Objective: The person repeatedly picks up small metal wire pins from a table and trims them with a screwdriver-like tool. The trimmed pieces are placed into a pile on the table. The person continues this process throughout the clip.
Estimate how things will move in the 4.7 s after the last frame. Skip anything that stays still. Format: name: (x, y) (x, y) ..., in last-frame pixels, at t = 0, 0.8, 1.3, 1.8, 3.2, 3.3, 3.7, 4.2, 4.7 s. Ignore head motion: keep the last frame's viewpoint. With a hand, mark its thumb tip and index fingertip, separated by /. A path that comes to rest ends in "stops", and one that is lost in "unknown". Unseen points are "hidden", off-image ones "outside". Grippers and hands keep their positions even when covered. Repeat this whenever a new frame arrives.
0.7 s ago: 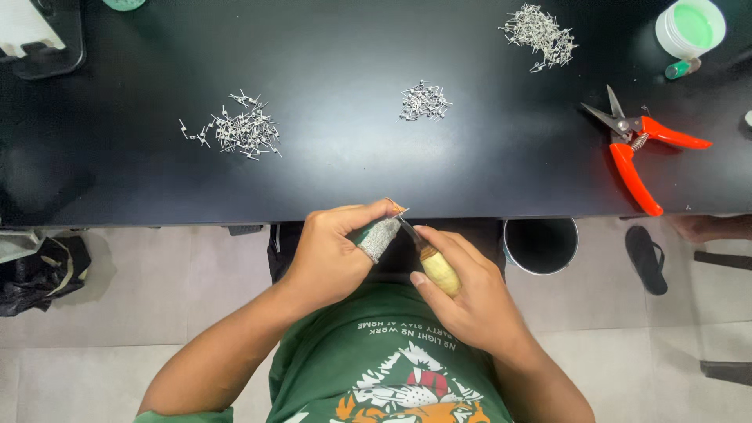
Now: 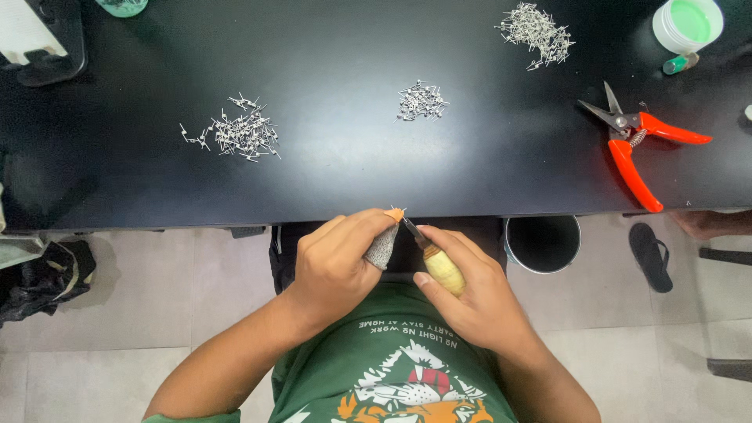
left hand: (369, 231)/(393, 220) (354, 252)/(397, 224) (350, 242)/(391, 219) (394, 214)/(400, 216) (396, 232)/(406, 216) (397, 236)/(409, 214) (389, 226)/(400, 208) (395, 231)/(409, 213) (395, 231)/(404, 213)

